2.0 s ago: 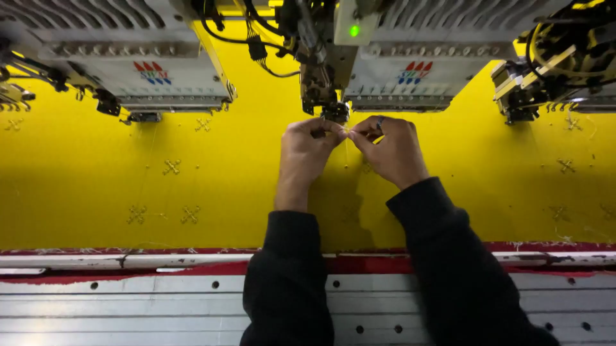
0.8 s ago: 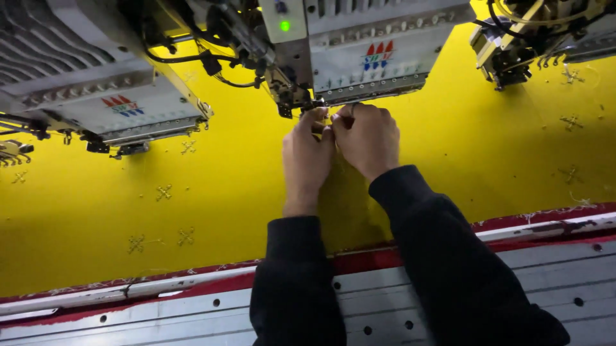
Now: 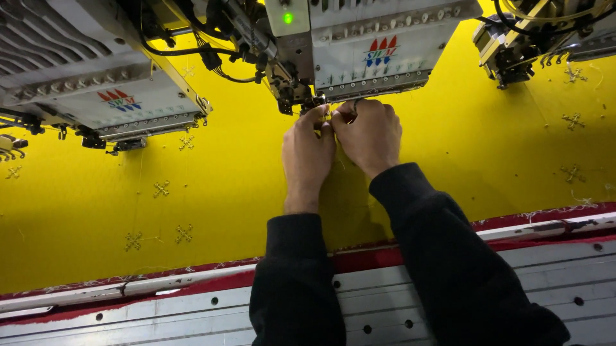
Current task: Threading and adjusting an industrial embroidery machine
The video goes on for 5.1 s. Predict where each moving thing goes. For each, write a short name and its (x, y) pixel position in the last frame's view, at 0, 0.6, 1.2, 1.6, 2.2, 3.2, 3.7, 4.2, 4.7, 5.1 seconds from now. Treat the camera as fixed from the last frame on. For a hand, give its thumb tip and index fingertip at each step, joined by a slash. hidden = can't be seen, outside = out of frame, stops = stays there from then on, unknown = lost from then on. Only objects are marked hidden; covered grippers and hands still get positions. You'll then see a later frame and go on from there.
thin yellow embroidery thread: (329, 115) (330, 115) (338, 113) (323, 119) (312, 146) (332, 126) stops
left hand: (325, 121)/(327, 106) (324, 116)/(324, 102) (332, 106)/(326, 100) (309, 123)/(314, 125) (275, 129)/(281, 126) (327, 128)/(333, 130) (333, 136)/(338, 143) (328, 132)/(337, 144) (328, 137)/(333, 154) (330, 134)/(336, 147)
right hand: (338, 114)/(338, 109) (340, 113)/(342, 109) (340, 118)/(345, 110) (338, 121)/(338, 108) (342, 120)/(343, 125) (341, 120)/(335, 108) (343, 118)/(336, 108) (340, 122)/(337, 113) (344, 112)/(339, 104) (335, 125)/(334, 118)

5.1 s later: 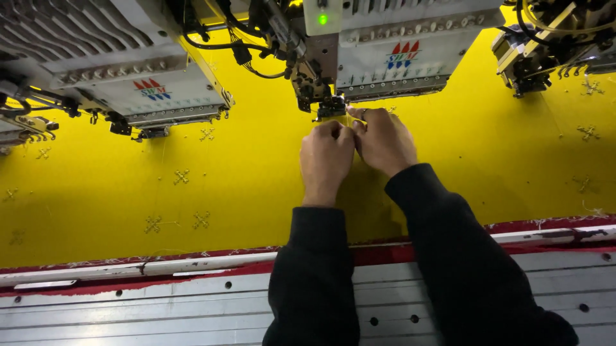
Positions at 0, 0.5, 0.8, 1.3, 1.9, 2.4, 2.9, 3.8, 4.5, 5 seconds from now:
right hand: (351, 123)/(350, 116) (352, 120)/(343, 112) (357, 119)/(349, 112) (358, 115)/(349, 109) (362, 109)/(356, 105) (362, 108)/(358, 99) (360, 111)/(353, 105) (358, 115)/(349, 111) (361, 120)/(348, 106) (359, 122)/(351, 109)

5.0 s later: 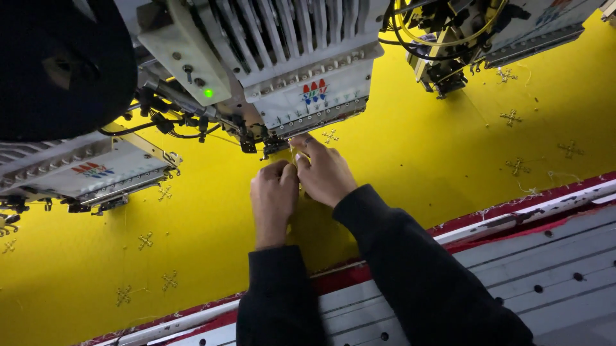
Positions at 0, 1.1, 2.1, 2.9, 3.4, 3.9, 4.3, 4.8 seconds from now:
left hand: (294, 170)/(303, 181) (297, 171)/(305, 180) (297, 168)/(306, 180) (294, 168)/(303, 176) (290, 167)/(300, 172) stops
right hand: (299, 155)/(292, 143) (301, 154)/(295, 138) (299, 158)/(291, 139) (302, 158)/(293, 143) (304, 156)/(301, 142) (302, 155)/(296, 143) (292, 148)/(291, 141) (290, 145)/(292, 140)

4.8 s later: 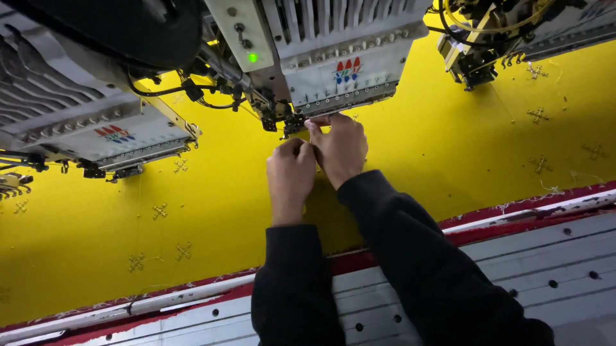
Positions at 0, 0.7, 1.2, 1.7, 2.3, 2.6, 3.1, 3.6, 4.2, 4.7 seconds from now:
thin yellow embroidery thread: (308, 137) (311, 139) (312, 141) (315, 140) (315, 135) (320, 133) (319, 130) (332, 128) (337, 119) (336, 124)
left hand: (309, 147)/(318, 152) (306, 147)/(315, 152) (307, 148)/(315, 154) (309, 148)/(316, 151) (309, 145)/(319, 147) (311, 140)/(322, 142) (309, 137)/(321, 137) (318, 130)/(334, 123) (318, 132)/(330, 117) (315, 127)/(328, 122)
right hand: (312, 125)/(314, 121) (319, 117)/(312, 130) (324, 117)/(314, 130) (325, 117)/(321, 127) (323, 117)/(321, 124) (323, 115)/(324, 126) (323, 121)/(326, 131) (327, 126)/(323, 129) (351, 123)/(346, 120) (348, 118)/(345, 119)

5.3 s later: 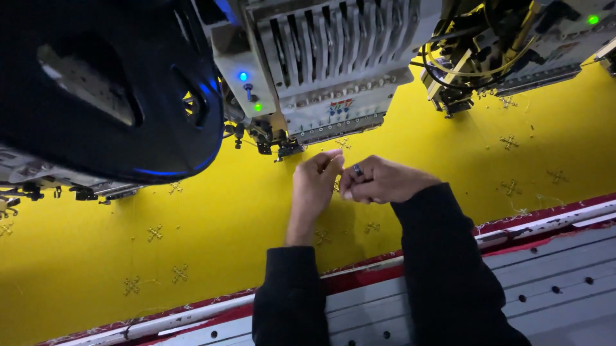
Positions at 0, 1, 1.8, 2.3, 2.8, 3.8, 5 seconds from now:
thin yellow embroidery thread: (341, 177) (331, 191) (339, 192) (339, 192) (305, 173) (335, 177) hidden
left hand: (340, 158)/(342, 154) (327, 165)/(337, 160) (341, 174)/(351, 169) (340, 175)/(351, 170) (297, 167)/(306, 161) (336, 172)/(323, 182) (303, 158)/(302, 160)
right hand: (346, 195)/(350, 199) (354, 175)/(338, 179) (337, 142)/(334, 147) (331, 147)/(327, 140) (317, 192)/(315, 195) (332, 175)/(329, 177) (314, 135)/(312, 130)

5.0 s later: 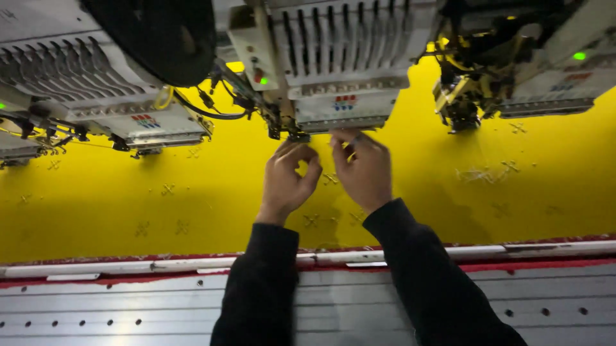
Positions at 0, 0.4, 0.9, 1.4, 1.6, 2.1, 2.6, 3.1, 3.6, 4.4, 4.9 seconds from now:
left hand: (320, 160)/(318, 162) (325, 140)/(335, 145) (337, 163)/(344, 162) (357, 125)/(351, 152) (344, 130)/(338, 167) (341, 151)/(347, 165) (362, 145)/(357, 140) (352, 125)/(359, 130) (343, 121)/(350, 130) stops
right hand: (333, 141)/(332, 136) (349, 144)/(340, 145) (359, 130)/(344, 112) (354, 148)/(345, 150) (354, 156)/(346, 158) (364, 157)/(347, 147) (370, 137)/(368, 144) (371, 120)/(371, 127) (369, 114)/(369, 115) (367, 110)/(368, 107) (362, 118)/(365, 111)

